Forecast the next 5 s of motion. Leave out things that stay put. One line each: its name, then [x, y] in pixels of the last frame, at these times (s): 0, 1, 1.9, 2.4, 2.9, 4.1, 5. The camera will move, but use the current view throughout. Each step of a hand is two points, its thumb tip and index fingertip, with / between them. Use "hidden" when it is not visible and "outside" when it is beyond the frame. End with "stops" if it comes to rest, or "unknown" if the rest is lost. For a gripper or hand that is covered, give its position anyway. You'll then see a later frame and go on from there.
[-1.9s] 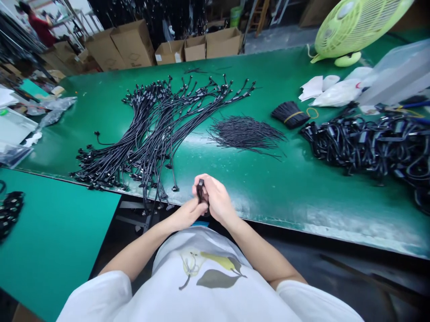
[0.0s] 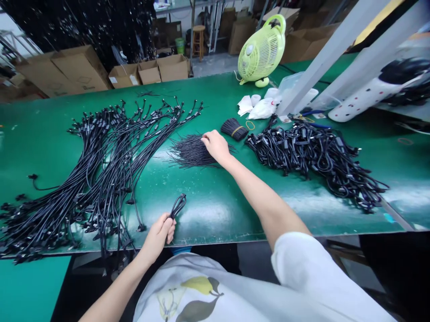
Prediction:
black cable with connectors: [176, 209] [174, 204] [159, 214] [161, 237] [171, 218] [188, 235] [197, 230]
black twist tie: hidden hidden [160, 214] [162, 235] [171, 219] [188, 235] [196, 232]
left hand: [174, 218]/[174, 225] [173, 216]/[178, 209] [151, 214]/[165, 206] [153, 215]/[168, 221] [172, 229]/[176, 214] [184, 227]/[192, 237] [194, 236]/[195, 247]
right hand: [202, 142]/[202, 143] [175, 228]/[168, 222] [162, 215]/[166, 220] [169, 232]/[172, 238] [168, 221]/[176, 230] [190, 200]/[185, 203] [201, 192]/[191, 205]

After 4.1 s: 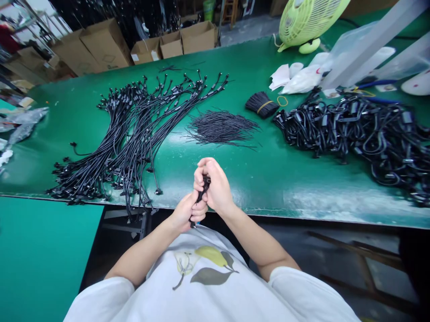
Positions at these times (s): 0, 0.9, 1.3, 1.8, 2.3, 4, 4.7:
black cable with connectors: [201, 194] [209, 193] [206, 179] [381, 106] hidden hidden hidden
black twist tie: [201, 194] [208, 194] [205, 184] hidden hidden hidden hidden
left hand: [198, 188]/[204, 199] [206, 198]/[206, 209] [203, 189]/[204, 198] [209, 263]/[240, 285] [136, 198]/[146, 189] [135, 169]/[144, 176] [108, 172]/[118, 161]
right hand: [206, 162]/[200, 167] [217, 157]/[206, 169] [203, 184]/[196, 183] [355, 126]/[370, 113] [248, 130]/[242, 127] [202, 176]/[203, 181] [198, 175]/[198, 174]

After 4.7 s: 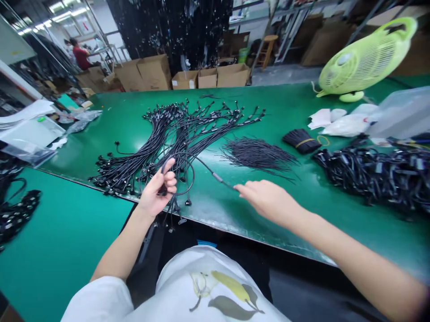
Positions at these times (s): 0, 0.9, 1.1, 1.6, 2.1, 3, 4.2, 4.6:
black cable with connectors: [195, 158] [216, 201] [216, 208] [228, 209] [222, 226] [216, 200] [210, 227] [220, 215]
left hand: [166, 172]/[172, 164] [216, 208]/[219, 215] [222, 218]/[217, 231] [226, 216]/[224, 226] [225, 229]/[217, 237] [217, 202]/[216, 210] [219, 218]/[213, 226] [222, 209]/[226, 212]
right hand: [242, 193]/[239, 193] [228, 185]/[217, 190] [225, 192]/[213, 197] [242, 197]/[227, 186] [226, 229]/[231, 227] [280, 165]/[277, 167] [219, 223]/[222, 221] [227, 205]/[225, 209]

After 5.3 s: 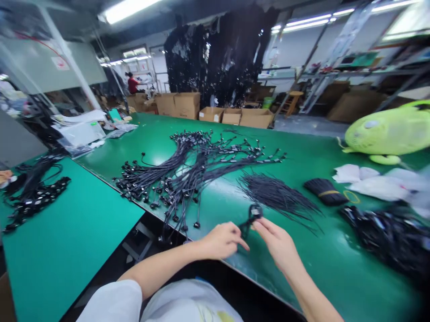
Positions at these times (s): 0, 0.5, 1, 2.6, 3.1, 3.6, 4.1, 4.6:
black cable with connectors: [249, 224] [235, 232] [239, 232] hidden hidden hidden hidden hidden
black cable with connectors: hidden hidden hidden [192, 187] [213, 212] [214, 155] [232, 230] [220, 192]
black twist tie: [249, 224] [236, 231] [240, 236] hidden hidden hidden hidden hidden
left hand: [235, 239]/[247, 246] [230, 243]/[233, 224] [243, 236]/[244, 229] [194, 192]/[195, 190] [184, 250]/[189, 269] [171, 212]/[173, 216] [213, 232]/[217, 243] [194, 200]/[202, 195]
right hand: [249, 223]/[248, 229] [241, 231]/[240, 237] [243, 235]/[243, 249] [335, 211]/[316, 202] [209, 177]/[208, 179] [255, 144]/[260, 149] [237, 226]/[243, 231] [267, 231]/[258, 224]

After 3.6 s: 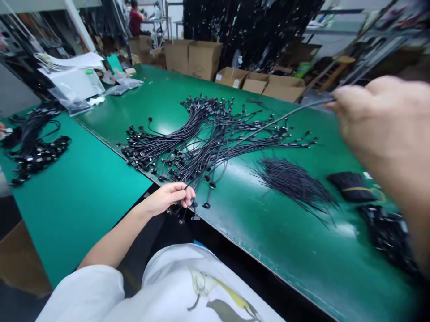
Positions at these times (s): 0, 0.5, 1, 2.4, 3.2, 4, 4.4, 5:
black cable with connectors: [259, 131] [260, 222] [249, 178] [253, 220] [266, 237] [248, 259] [248, 258] [258, 245]
left hand: [188, 193]/[190, 197] [239, 223]/[241, 233] [219, 184]/[227, 178] [255, 231]/[252, 232] [267, 251]/[256, 261] [263, 257]/[246, 264] [266, 256]/[250, 260] [259, 247]/[250, 252]
right hand: [329, 121]/[328, 129] [266, 219]/[269, 222] [295, 226]/[282, 215] [271, 207]/[251, 204] [291, 204]/[256, 204] [255, 256]/[255, 256] [255, 256]/[254, 257] [263, 249]/[263, 251]

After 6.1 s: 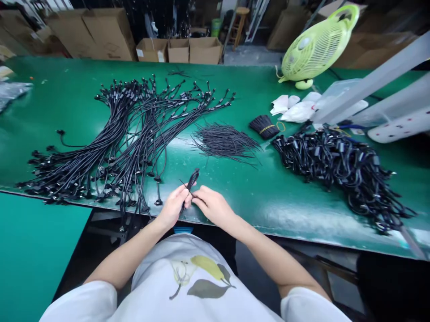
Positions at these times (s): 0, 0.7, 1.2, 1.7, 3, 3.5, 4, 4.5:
black cable with connectors: [190, 187] [190, 190] [180, 191] [181, 206] [207, 198] [209, 195] [211, 191] [213, 200]
black twist tie: [185, 186] hidden hidden [183, 199] hidden [209, 197] [211, 192] [213, 200]
left hand: [191, 189]/[195, 185] [188, 199]/[191, 194] [181, 187]/[188, 184] unknown
right hand: [194, 197]/[193, 201] [181, 211]/[186, 207] [182, 189]/[185, 191] [189, 204]/[190, 206] [202, 189]/[203, 189] [215, 177]/[209, 169] [218, 186]/[214, 178] [222, 193]/[218, 189]

